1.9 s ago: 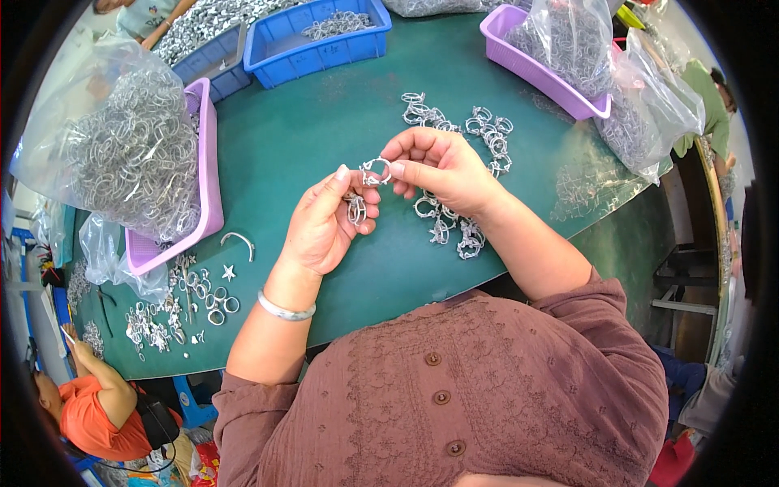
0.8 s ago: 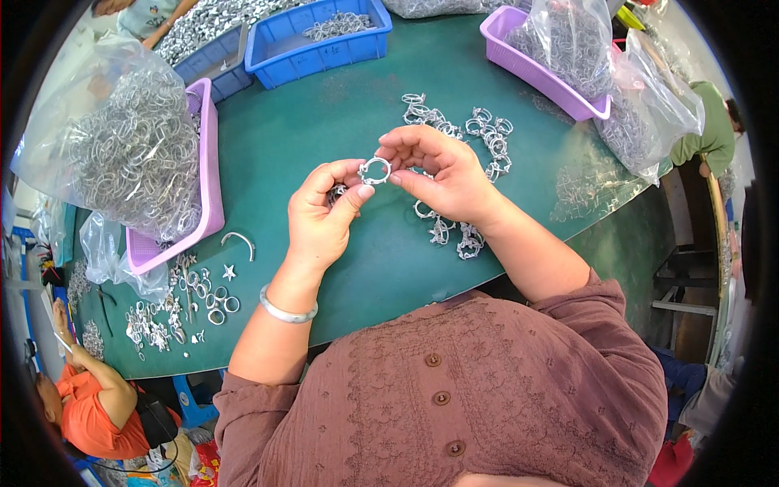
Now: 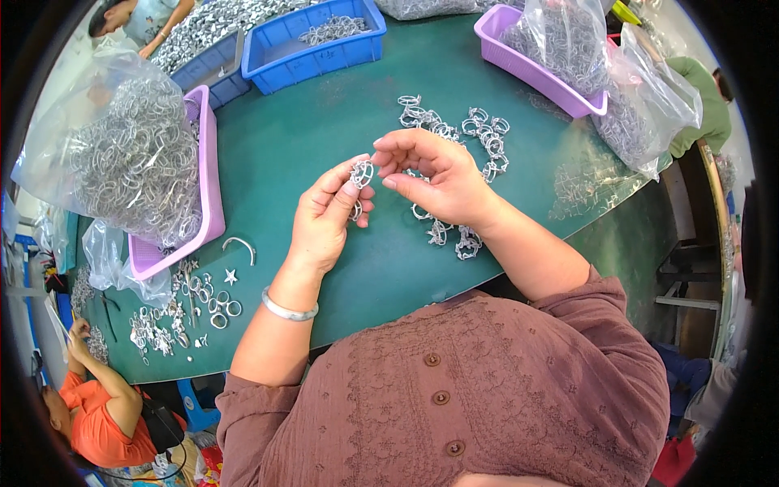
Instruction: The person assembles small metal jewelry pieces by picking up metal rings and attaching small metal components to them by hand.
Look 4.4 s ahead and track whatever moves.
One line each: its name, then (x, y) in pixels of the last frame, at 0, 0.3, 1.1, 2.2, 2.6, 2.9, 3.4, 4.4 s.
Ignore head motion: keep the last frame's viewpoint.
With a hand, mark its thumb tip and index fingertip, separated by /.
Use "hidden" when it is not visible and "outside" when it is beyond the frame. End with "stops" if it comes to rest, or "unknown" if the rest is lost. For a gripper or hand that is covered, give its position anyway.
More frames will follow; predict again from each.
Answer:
bunch of silver rings: (355, 211) (355, 210) (344, 205) (346, 216) (346, 217) (343, 214) (345, 214) (339, 197)
silver ring with charm: (362, 174) (358, 171) (346, 189) hidden hidden hidden hidden hidden
left hand: (354, 180)/(365, 160) (351, 178)/(365, 161) (331, 178)/(350, 162) (354, 180)/(363, 167) (354, 181)/(364, 167) (348, 178)/(361, 166) (350, 180)/(363, 166) (367, 189)/(363, 163)
right hand: (390, 178)/(378, 144) (390, 174)/(377, 145) (423, 155)/(424, 141) (387, 180)/(377, 167) (388, 172)/(379, 164) (392, 166)/(377, 162) (389, 168)/(375, 163) (391, 178)/(380, 159)

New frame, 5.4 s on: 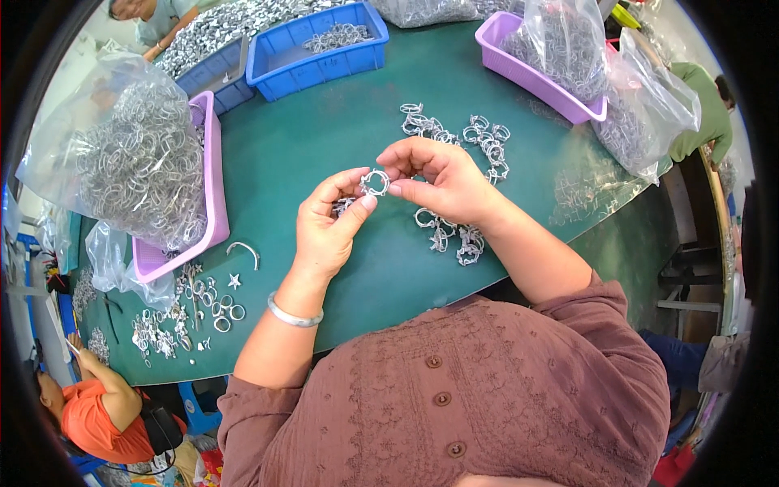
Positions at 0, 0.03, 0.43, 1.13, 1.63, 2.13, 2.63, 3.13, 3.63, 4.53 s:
bunch of silver rings: (343, 206) (343, 206) (355, 226) (352, 226) (359, 223) (301, 221) hidden hidden hidden hidden
silver ring with charm: (375, 184) (375, 184) (369, 185) (361, 193) (360, 180) (286, 194) hidden hidden hidden hidden
left hand: (373, 201)/(368, 172) (373, 201)/(368, 172) (363, 196)/(373, 174) (351, 203)/(368, 186) (340, 193)/(377, 184) (277, 210)/(293, 164) unknown
right hand: (394, 189)/(382, 164) (394, 188)/(382, 165) (392, 192)/(378, 175) (393, 193)/(379, 183) (396, 183)/(383, 174) (411, 173)/(405, 167) (407, 185)/(400, 179) (403, 185)/(393, 175) (404, 185)/(390, 175) (422, 137)/(413, 128)

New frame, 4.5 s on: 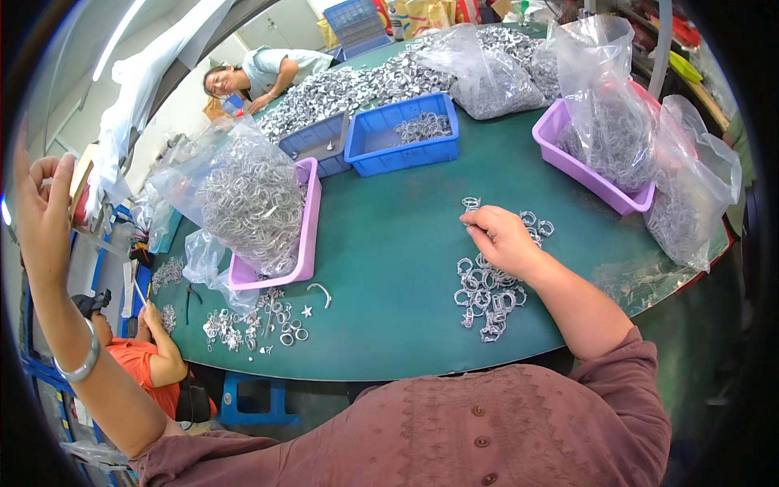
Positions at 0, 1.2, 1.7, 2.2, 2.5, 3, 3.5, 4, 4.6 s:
silver ring with charm: hidden hidden hidden (423, 244) (422, 248) (426, 255) (411, 251) stops
left hand: (69, 160)/(44, 122) (380, 334)/(390, 308) (424, 283)/(428, 264) (424, 248)/(421, 238) (417, 243)/(419, 243) (422, 253)/(423, 242) (409, 265)/(403, 240) (407, 263)/(406, 240) (393, 252)/(405, 238)
right hand: (474, 229)/(468, 221) (486, 213)/(488, 206) (493, 211)/(493, 209) (437, 247)/(433, 239) (430, 256)/(419, 231) (436, 264)/(425, 243) (415, 263)/(408, 240) (415, 264)/(411, 233) (416, 264)/(411, 226)

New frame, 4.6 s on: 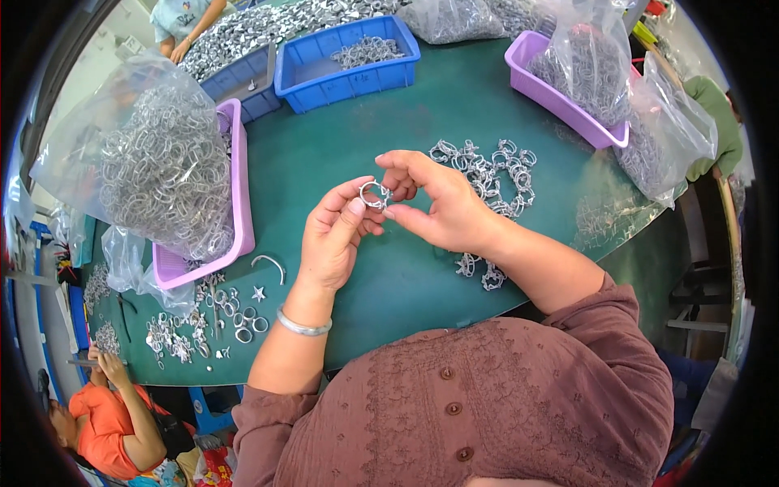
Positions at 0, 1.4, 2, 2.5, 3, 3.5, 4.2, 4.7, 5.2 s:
silver ring with charm: (375, 195) (373, 197) (373, 193) (376, 201) (379, 200) (380, 201) (367, 184) (84, 51) hidden
left hand: (358, 201)/(369, 180) (360, 202)/(363, 191) (366, 204)/(364, 185) (380, 220)/(345, 165) (384, 222)/(344, 161) (383, 219)/(356, 167) (372, 204)/(337, 152) unknown
right hand: (392, 211)/(383, 163) (396, 199)/(388, 188) (396, 200)/(385, 184) (398, 203)/(384, 169) (401, 200)/(386, 165) (400, 205)/(383, 166) (506, 392)/(489, 407) (542, 479)/outside (499, 154)/(493, 135)

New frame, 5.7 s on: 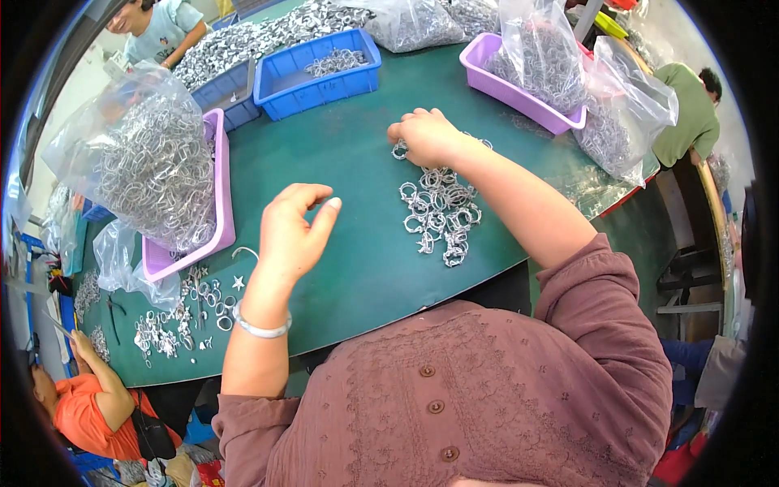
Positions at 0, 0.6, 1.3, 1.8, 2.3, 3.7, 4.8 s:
silver ring with charm: (399, 150) (389, 166) (373, 192) (372, 205) (368, 209) (336, 178) (349, 185)
silver ring with charm: hidden hidden (370, 198) (370, 211) (366, 218) (355, 226) (355, 226)
left hand: (334, 202)/(328, 193) (359, 199)/(351, 178) (376, 214)/(362, 202) (372, 228)/(358, 227) (366, 234)/(355, 234) (332, 189)/(328, 173) (341, 198)/(345, 180)
right hand: (413, 151)/(395, 141) (404, 168)/(392, 157) (380, 204)/(366, 186) (380, 216)/(367, 200) (377, 222)/(361, 203) (354, 186)/(341, 179) (364, 193)/(360, 186)

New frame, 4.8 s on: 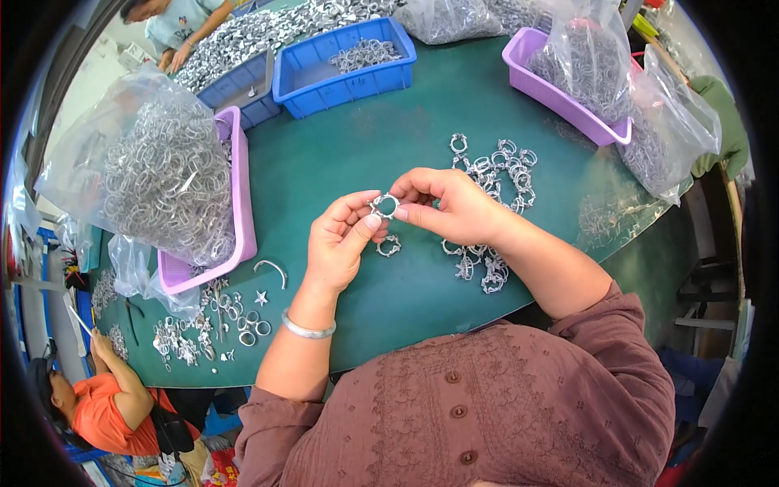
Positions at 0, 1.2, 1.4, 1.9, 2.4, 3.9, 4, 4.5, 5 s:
silver ring with charm: (385, 206) (394, 218) (393, 216) (417, 207) hidden hidden hidden hidden hidden
silver ring with charm: (388, 246) (388, 246) (388, 246) (388, 246) (388, 246) (393, 188) (394, 188) (389, 195) (389, 196)
left hand: (374, 215)/(378, 193) (390, 228)/(389, 206) (389, 226)/(389, 205) (374, 222)/(377, 202) (365, 213)/(366, 200) (397, 194)/(392, 176) (388, 197)/(391, 176) (376, 202)/(377, 183) (379, 205)/(379, 178)
right hand: (400, 211)/(395, 201) (400, 214)/(399, 209) (400, 214)/(397, 207) (428, 223)/(420, 195) unknown

